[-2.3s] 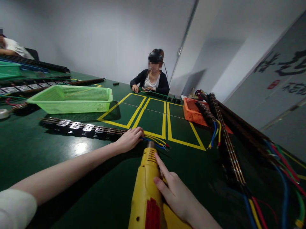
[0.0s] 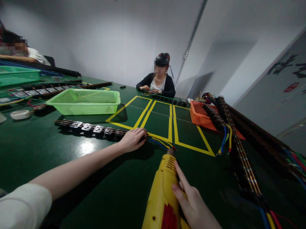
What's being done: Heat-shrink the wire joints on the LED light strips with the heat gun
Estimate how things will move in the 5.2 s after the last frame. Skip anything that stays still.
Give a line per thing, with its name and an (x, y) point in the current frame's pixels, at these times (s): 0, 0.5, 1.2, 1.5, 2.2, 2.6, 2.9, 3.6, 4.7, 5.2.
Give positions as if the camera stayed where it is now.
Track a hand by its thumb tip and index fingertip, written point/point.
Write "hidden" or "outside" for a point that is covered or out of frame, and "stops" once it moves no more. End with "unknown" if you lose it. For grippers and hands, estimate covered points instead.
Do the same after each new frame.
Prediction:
yellow heat gun: (164, 192) (156, 193) (141, 189) (141, 190) (139, 190) (143, 191) (147, 192) (161, 197) (136, 193) (135, 191)
left hand: (145, 140)/(146, 138) (147, 142)/(148, 140) (146, 139)/(146, 138) (146, 139)/(146, 137) (147, 140)/(146, 138) (147, 143)/(147, 141) (148, 144)/(149, 139) (154, 145)/(150, 140) (150, 139)/(150, 141) (149, 137)/(148, 140)
right hand: (174, 180)/(176, 163) (164, 176)/(168, 158) (149, 171)/(157, 152) (149, 174)/(155, 153) (147, 176)/(153, 154) (152, 175)/(157, 157) (156, 177)/(162, 159) (174, 188)/(175, 169) (145, 176)/(152, 156) (145, 177)/(153, 157)

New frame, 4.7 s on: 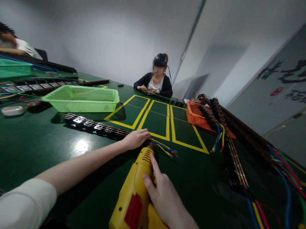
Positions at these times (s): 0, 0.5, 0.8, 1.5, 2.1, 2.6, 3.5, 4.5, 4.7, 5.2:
yellow heat gun: (137, 188) (136, 186) (140, 185) (162, 191) (142, 189) (148, 190) (144, 190) (163, 192) (158, 193) (160, 190)
left hand: (150, 137)/(149, 139) (149, 135)/(147, 138) (149, 137)/(147, 138) (145, 141)/(144, 137) (150, 145)/(149, 140) stops
right hand: (146, 172)/(152, 153) (146, 172)/(153, 154) (150, 172)/(157, 155) (175, 181)/(178, 165) (151, 174)/(157, 156) (161, 177)/(164, 160) (154, 176)/(160, 158) (176, 178)/(179, 165) (171, 179)/(173, 163) (166, 176)/(167, 158)

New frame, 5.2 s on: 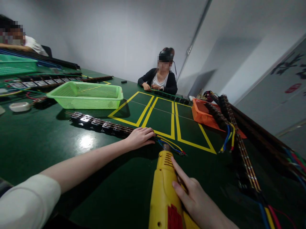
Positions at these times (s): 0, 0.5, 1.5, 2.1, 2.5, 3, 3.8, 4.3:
yellow heat gun: (166, 191) (172, 183) (172, 181) (172, 180) (172, 184) (172, 183) (160, 178) (157, 174)
left hand: (155, 143)/(154, 136) (154, 139)/(155, 136) (152, 136)/(156, 136) (149, 138)/(158, 139) (150, 138)/(158, 141) (155, 136)/(159, 136) (158, 135)/(158, 136) (158, 135)/(157, 135)
right hand: (173, 176)/(173, 158) (172, 166)/(170, 150) (176, 164)/(174, 150) (177, 164)/(175, 150) (177, 169)/(174, 151) (178, 166)/(175, 150) (165, 160)/(167, 146) (165, 158)/(166, 144)

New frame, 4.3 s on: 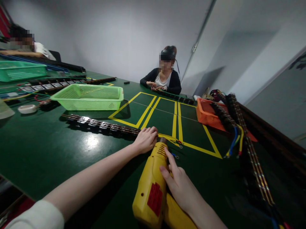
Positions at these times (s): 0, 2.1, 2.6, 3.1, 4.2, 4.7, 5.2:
yellow heat gun: (153, 179) hidden hidden (166, 178) (161, 178) (170, 180) (148, 178)

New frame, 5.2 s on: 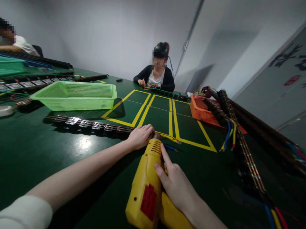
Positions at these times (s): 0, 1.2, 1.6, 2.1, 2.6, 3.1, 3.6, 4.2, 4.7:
yellow heat gun: (148, 179) (163, 181) (149, 180) (162, 177) (165, 177) (159, 184) (159, 182) (148, 178) (167, 177)
right hand: (157, 161)/(162, 144) (172, 162)/(175, 148) (158, 163)/(164, 146) (173, 161)/(176, 148) (174, 159)/(178, 147) (169, 167)/(172, 149) (169, 165)/(173, 148) (157, 161)/(163, 143) (178, 161)/(181, 148)

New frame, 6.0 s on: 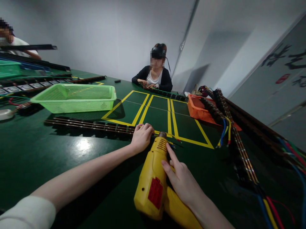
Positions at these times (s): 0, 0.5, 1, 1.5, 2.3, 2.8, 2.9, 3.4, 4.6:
yellow heat gun: (154, 174) (172, 172) (154, 180) (158, 179) (169, 183) (155, 178) (158, 176) (174, 181) (166, 179)
left hand: (152, 131)/(153, 133) (152, 132)/(154, 134) (153, 133)/(154, 135) (155, 135)/(154, 134) (156, 135)/(154, 134) (156, 137)/(154, 135) stops
right hand: (163, 158)/(168, 143) (181, 157)/(185, 146) (163, 163)/(166, 145) (168, 162)/(171, 147) (177, 165)/(179, 151) (164, 161)/(168, 146) (167, 160)/(171, 146) (184, 164)/(185, 152) (176, 162)/(178, 150)

